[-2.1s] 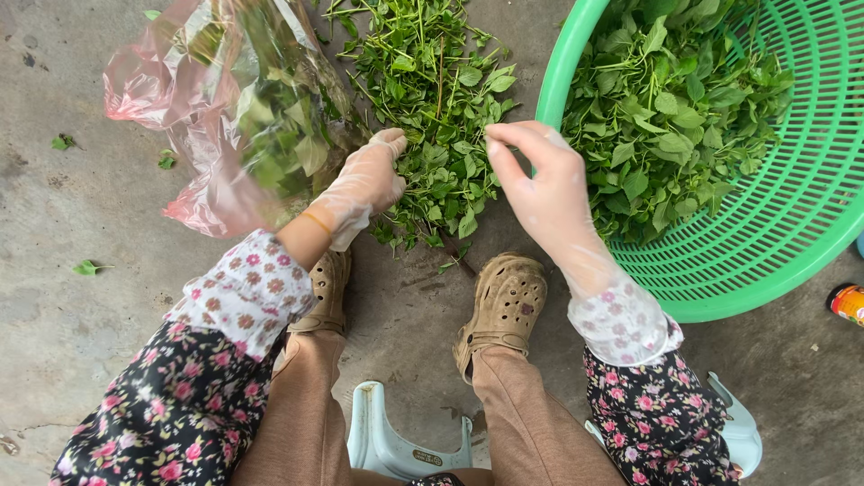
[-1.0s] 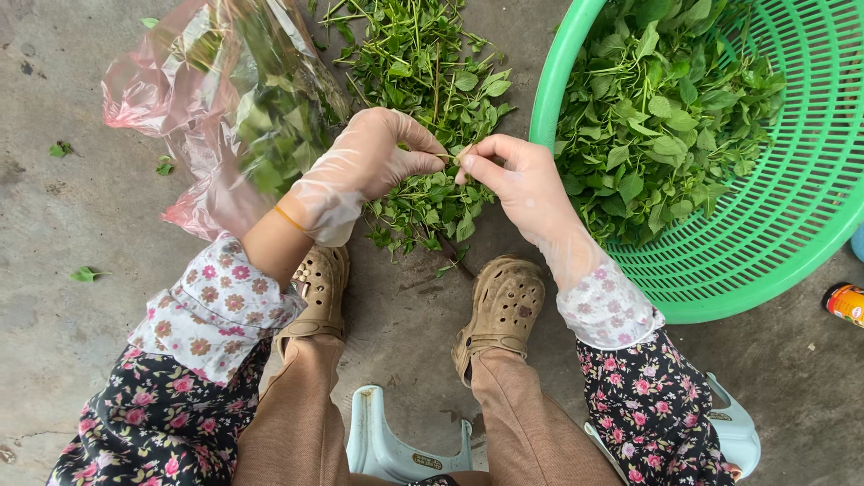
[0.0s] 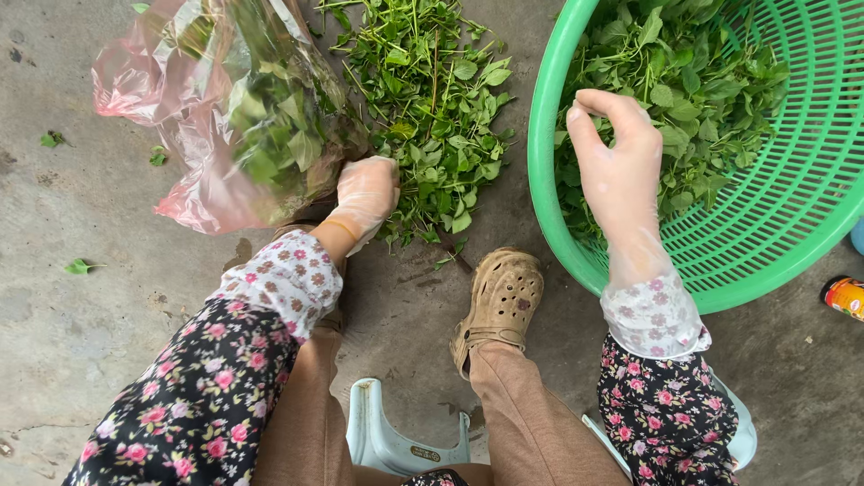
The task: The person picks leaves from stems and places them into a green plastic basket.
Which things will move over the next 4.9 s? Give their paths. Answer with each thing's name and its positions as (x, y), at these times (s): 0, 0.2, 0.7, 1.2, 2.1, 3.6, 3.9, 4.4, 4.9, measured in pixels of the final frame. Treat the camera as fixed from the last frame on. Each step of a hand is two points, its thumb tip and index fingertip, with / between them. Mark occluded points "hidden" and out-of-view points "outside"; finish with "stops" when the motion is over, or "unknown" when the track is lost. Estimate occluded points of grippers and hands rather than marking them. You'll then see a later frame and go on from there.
leafy green sprig: hidden (424, 164) (449, 167) (475, 176) (452, 147) hidden hidden hidden hidden
left hand: (386, 184)/(389, 181) (405, 176)/(402, 166) (422, 170)/(420, 165) (429, 173)/(427, 169) (424, 148)/(419, 147) (395, 114)/(386, 77) (403, 164)/(404, 157) (440, 187)/(439, 177) (429, 186)/(433, 175)
right hand: (575, 114)/(585, 96) (572, 115)/(578, 99) (471, 158)/(466, 146) (518, 123)/(513, 118) (461, 164)/(461, 152) (630, 104)/(650, 76) (569, 122)/(578, 98) (458, 185)/(458, 166) (459, 183)/(458, 173)

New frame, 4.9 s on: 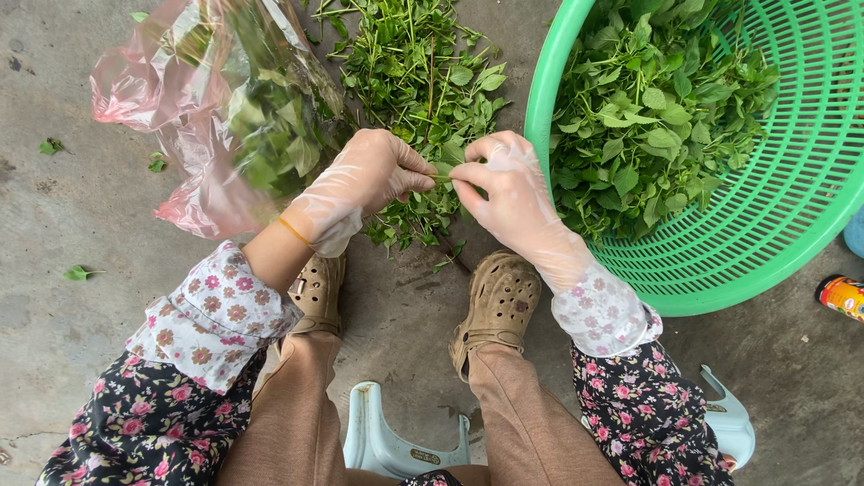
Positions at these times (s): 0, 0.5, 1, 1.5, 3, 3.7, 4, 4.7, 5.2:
long leafy green sprig: (444, 171) (463, 160) (474, 141) (447, 140) hidden hidden hidden hidden hidden
leafy green sprig: hidden hidden hidden hidden (448, 175) (623, 59) hidden hidden hidden
small green sprig: hidden hidden hidden hidden hidden hidden hidden (451, 151) (484, 131)
left hand: (429, 187)/(433, 176) (408, 163)/(411, 153) (410, 148)/(417, 138) (422, 154)/(428, 135) (420, 184)/(422, 182) (419, 141)/(424, 99) (412, 193)/(408, 190) (444, 155)/(440, 157) (473, 138)/(468, 130)
right hand: (459, 184)/(457, 174) (504, 160)/(502, 147) (520, 126)/(526, 124) (496, 157)/(495, 130) (485, 161)/(481, 140) (643, 80)/(640, 75) (603, 111)/(613, 84) (461, 147)/(456, 140) (499, 127)/(498, 126)

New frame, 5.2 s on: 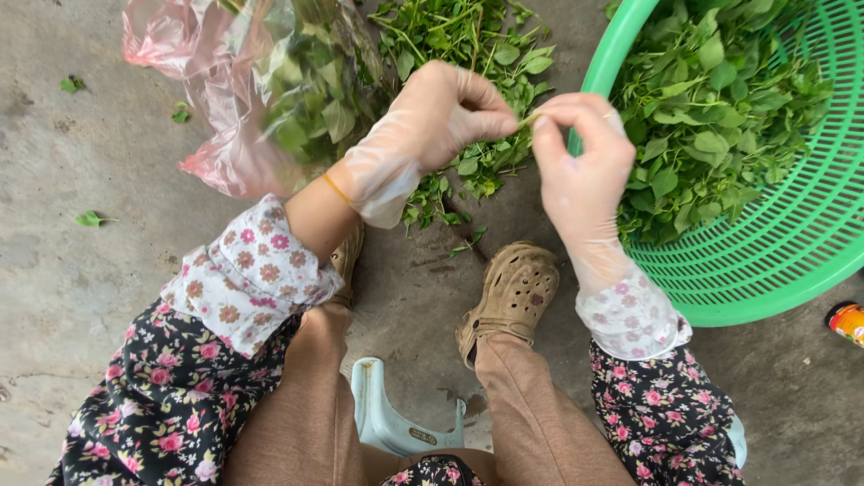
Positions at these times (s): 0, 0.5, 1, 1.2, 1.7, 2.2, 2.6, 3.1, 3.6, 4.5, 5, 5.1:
thin green sprig: hidden hidden (455, 170) (465, 161) (461, 163) (477, 150) (489, 164) (486, 150) hidden hidden hidden hidden
left hand: (515, 129)/(509, 120) (415, 181)/(416, 175) (460, 147)/(446, 152) (472, 143)/(459, 150) (469, 132)/(472, 144) (469, 148)/(457, 135) (467, 169)/(465, 155) (475, 151)/(462, 149) (436, 179)/(439, 180) (423, 180)/(428, 173) (431, 196)/(426, 188) (429, 189)/(426, 185)
right hand: (544, 121)/(543, 120) (657, 112)/(663, 96) (487, 185)/(477, 165) (477, 177)/(472, 161) (477, 181)/(466, 160) (485, 164)/(484, 147) (480, 170)/(490, 116) (495, 164)/(493, 153) (632, 123)/(653, 86) (459, 208)/(455, 201) (459, 191)/(460, 183) (462, 186)/(464, 181)

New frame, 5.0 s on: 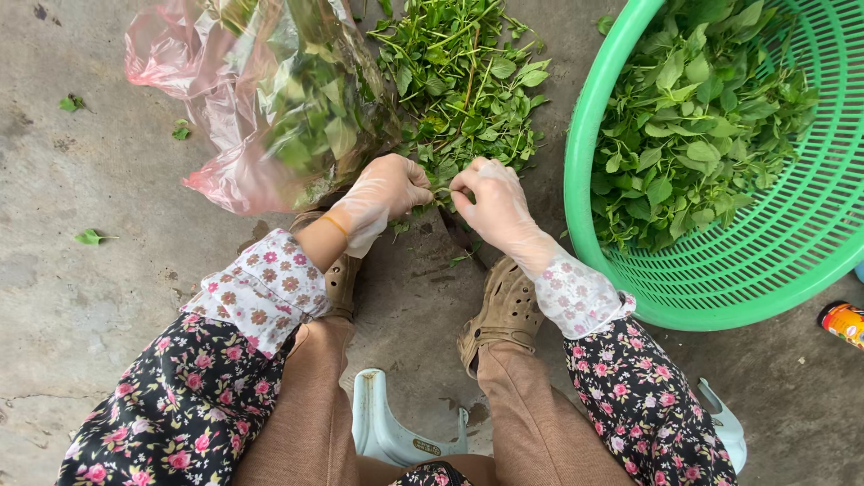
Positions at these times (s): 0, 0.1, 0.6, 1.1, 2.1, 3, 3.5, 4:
pink translucent plastic bag: (259, 97) (259, 97) (259, 97) (259, 97) (259, 97) (259, 97) (266, 87) (91, 83)
tied bundle of leafy greens: (316, 84) (316, 84) (316, 84) (316, 84) (316, 84) (316, 84) (284, 95) (253, 119)
small green sprig: (440, 192) (441, 186) (454, 181) (455, 146) (491, 135) hidden hidden hidden
left hand: (428, 200)/(423, 193) (426, 193)/(423, 190) (444, 176)/(434, 147) (439, 125)/(437, 131) (476, 133)/(473, 135) outside (198, 29)/(197, 33) (384, 81)/(352, 120)
right hand: (455, 195)/(457, 187) (459, 190)/(461, 185) (460, 172)/(456, 169) (471, 156)/(471, 137) (509, 136)/(506, 131) (660, 155)/(679, 131) (458, 144)/(447, 106) (290, 135)/(276, 75)

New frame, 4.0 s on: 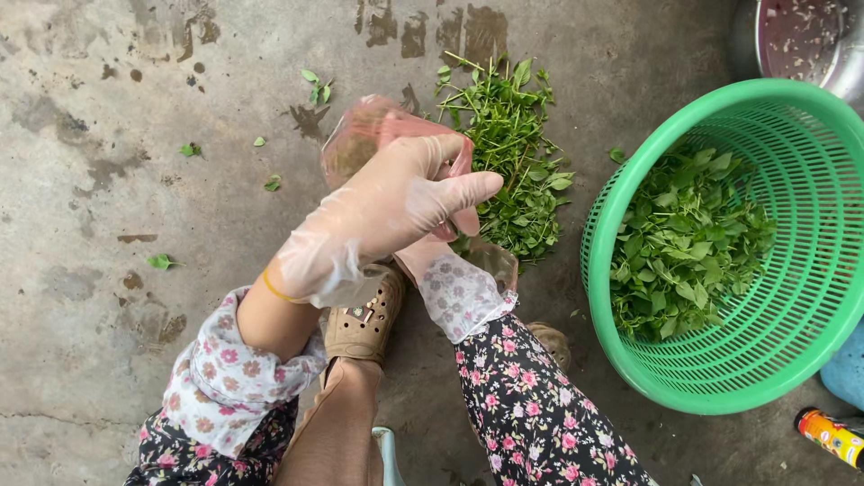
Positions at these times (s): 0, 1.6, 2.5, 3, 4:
pink translucent plastic bag: (398, 169) hidden (775, 268) (809, 278) (809, 278)
tied bundle of leafy greens: (405, 189) (445, 195) (423, 188) (537, 227) (510, 235)
right hand: (376, 194)/(379, 147) (521, 196)/(557, 178) (744, 357)/(757, 366) (580, 267)/(595, 225) (518, 249)/(543, 212)

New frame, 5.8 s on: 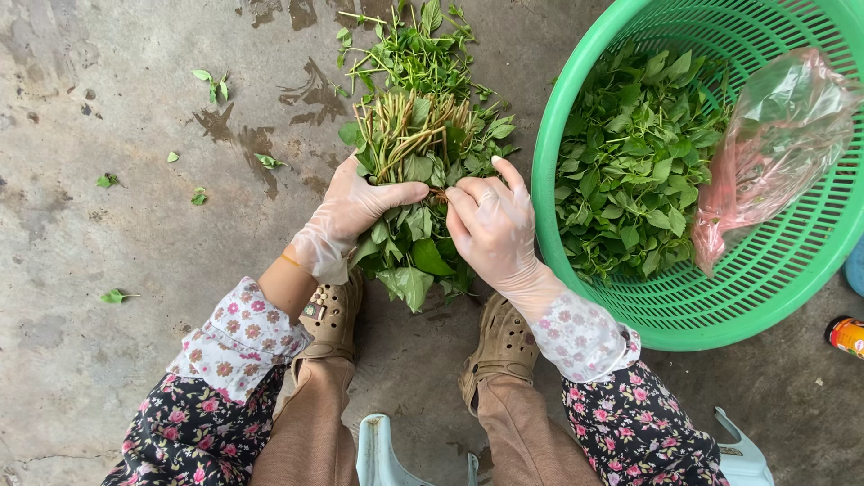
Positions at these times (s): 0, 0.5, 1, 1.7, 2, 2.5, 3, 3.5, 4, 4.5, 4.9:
tied bundle of leafy greens: (410, 193) (421, 211) (413, 198) (401, 188) (398, 188) (367, 184) (319, 172) (327, 183) (365, 190) stops
left hand: (425, 192)/(417, 151) (425, 207)/(423, 171) (428, 202)/(393, 155) (417, 190)/(383, 143) (416, 192)/(380, 146) (389, 178)/(343, 132) (381, 175)/(310, 95) (372, 220)/(295, 136) (337, 215)/(339, 178) (399, 206)/(335, 129) (393, 208)/(333, 132)
right hand: (453, 199)/(451, 191) (447, 226)/(459, 223) (448, 208)/(456, 197) (446, 196)/(443, 187) (441, 194)/(444, 188) (417, 179)/(422, 179) (404, 186)/(403, 178) (426, 205)/(426, 198) (405, 191)/(405, 182) (411, 194)/(418, 174) (420, 197)/(424, 189)

